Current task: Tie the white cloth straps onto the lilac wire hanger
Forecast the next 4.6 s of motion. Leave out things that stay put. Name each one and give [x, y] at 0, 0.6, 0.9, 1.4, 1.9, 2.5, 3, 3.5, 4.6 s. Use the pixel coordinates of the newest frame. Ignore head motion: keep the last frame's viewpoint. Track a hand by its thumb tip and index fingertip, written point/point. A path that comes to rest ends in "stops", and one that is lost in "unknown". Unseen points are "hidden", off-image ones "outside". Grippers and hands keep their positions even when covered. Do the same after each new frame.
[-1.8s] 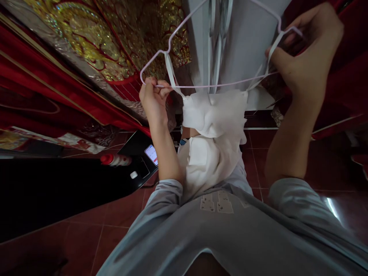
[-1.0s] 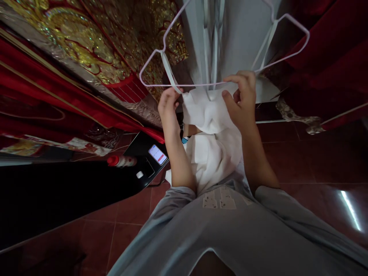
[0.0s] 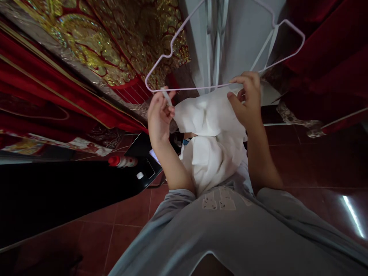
lilac wire hanger: [223, 85] [226, 82] [227, 82] [229, 84] [228, 83] [232, 82] [238, 79] [240, 81] [233, 78]
left hand: [160, 97]/[165, 90] [169, 89]/[179, 90] [169, 88]/[179, 91] [168, 90]/[178, 93] [169, 88]/[177, 92] [170, 88]/[179, 91] [148, 104]/[144, 94] [177, 73]/[160, 59] [150, 87]/[164, 91]
right hand: [228, 94]/[230, 84] [275, 76]/[281, 64] [259, 87]/[255, 83] [271, 58]/[270, 46] [333, 32]/[330, 15] [229, 86]/[234, 65] [232, 86]/[245, 59] [230, 93]/[243, 63] [292, 73]/[302, 42]

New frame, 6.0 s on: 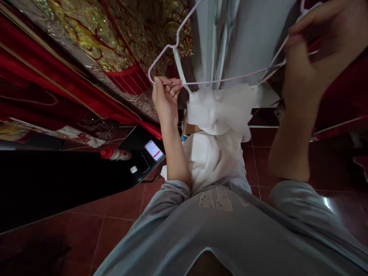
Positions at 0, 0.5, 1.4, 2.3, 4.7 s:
lilac wire hanger: [236, 77] [235, 79] [235, 81] [218, 82] [229, 80]
white garment with thin straps: [216, 135] [214, 135] [213, 135] [207, 136] [214, 136]
left hand: [153, 79]/[167, 86] [153, 85]/[171, 81] [111, 45]/[142, 17] [181, 75]/[193, 81] [185, 80]/[198, 86]
right hand: [291, 41]/[286, 36] [213, 95]/[221, 84] [214, 101]/[221, 86] [218, 97]/[226, 79] [266, 91]/[284, 60]

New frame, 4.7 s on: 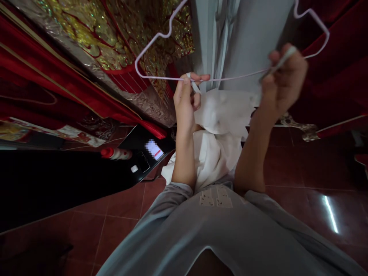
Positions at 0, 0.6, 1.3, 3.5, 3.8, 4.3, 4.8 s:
left hand: [186, 78]/[199, 84] [153, 99]/[157, 84] [167, 44]/[170, 32] [159, 81]/[162, 83] [160, 85]/[165, 80] [181, 80]/[196, 85] [115, 63]/[130, 55]
right hand: [269, 89]/[288, 56] [236, 91]/[253, 56] [239, 88]/[255, 57] unknown

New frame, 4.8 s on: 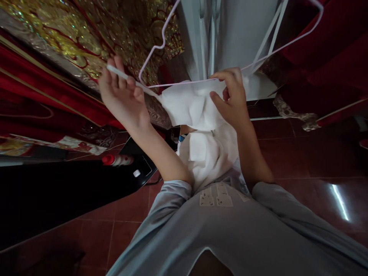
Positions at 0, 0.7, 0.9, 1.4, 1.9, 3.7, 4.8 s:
lilac wire hanger: [228, 75] [221, 72] [222, 71] [226, 70] [230, 69] [244, 66] [228, 69]
left hand: [103, 71]/[116, 61] [169, 79]/[173, 74] [168, 79]/[168, 73] [170, 78]/[167, 78] [173, 80]/[168, 85] [173, 51]/[161, 54] [132, 71]/[147, 77]
right hand: [211, 95]/[210, 80] [231, 56]/[238, 34] [253, 46]/[256, 31] outside [307, 31]/[297, 11] [236, 76]/[259, 43] [290, 40]/[311, 20]

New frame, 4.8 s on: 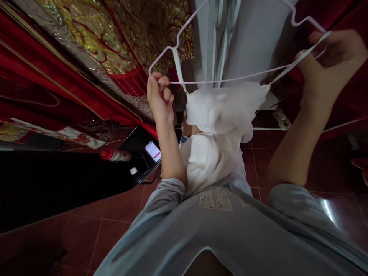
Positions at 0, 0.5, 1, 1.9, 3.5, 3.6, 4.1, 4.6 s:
lilac wire hanger: [236, 79] [236, 79] [238, 78] [236, 84] [229, 83] [229, 83] [226, 83] [229, 84]
right hand: [294, 59]/[314, 44] [274, 62]/[295, 40] [280, 55]/[282, 36] [209, 102]/[210, 87] [273, 80]/[300, 48] [277, 78]/[295, 46] [274, 62]/[270, 62] [328, 24]/[332, 18]

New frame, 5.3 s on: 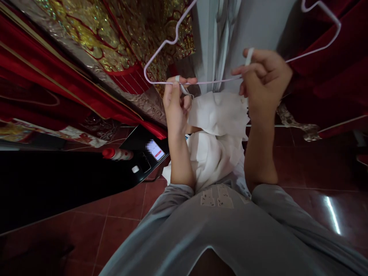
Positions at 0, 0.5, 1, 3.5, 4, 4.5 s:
lilac wire hanger: [237, 77] [252, 73] [251, 74] [240, 73] stops
left hand: [176, 81]/[185, 84] [166, 89]/[160, 76] [170, 75]/[157, 61] [156, 72]/[170, 81] [160, 72]/[172, 81] [159, 73]/[172, 82]
right hand: [245, 71]/[245, 56] [244, 70]/[248, 55] [240, 72]/[243, 60] [324, 7]/outside unknown

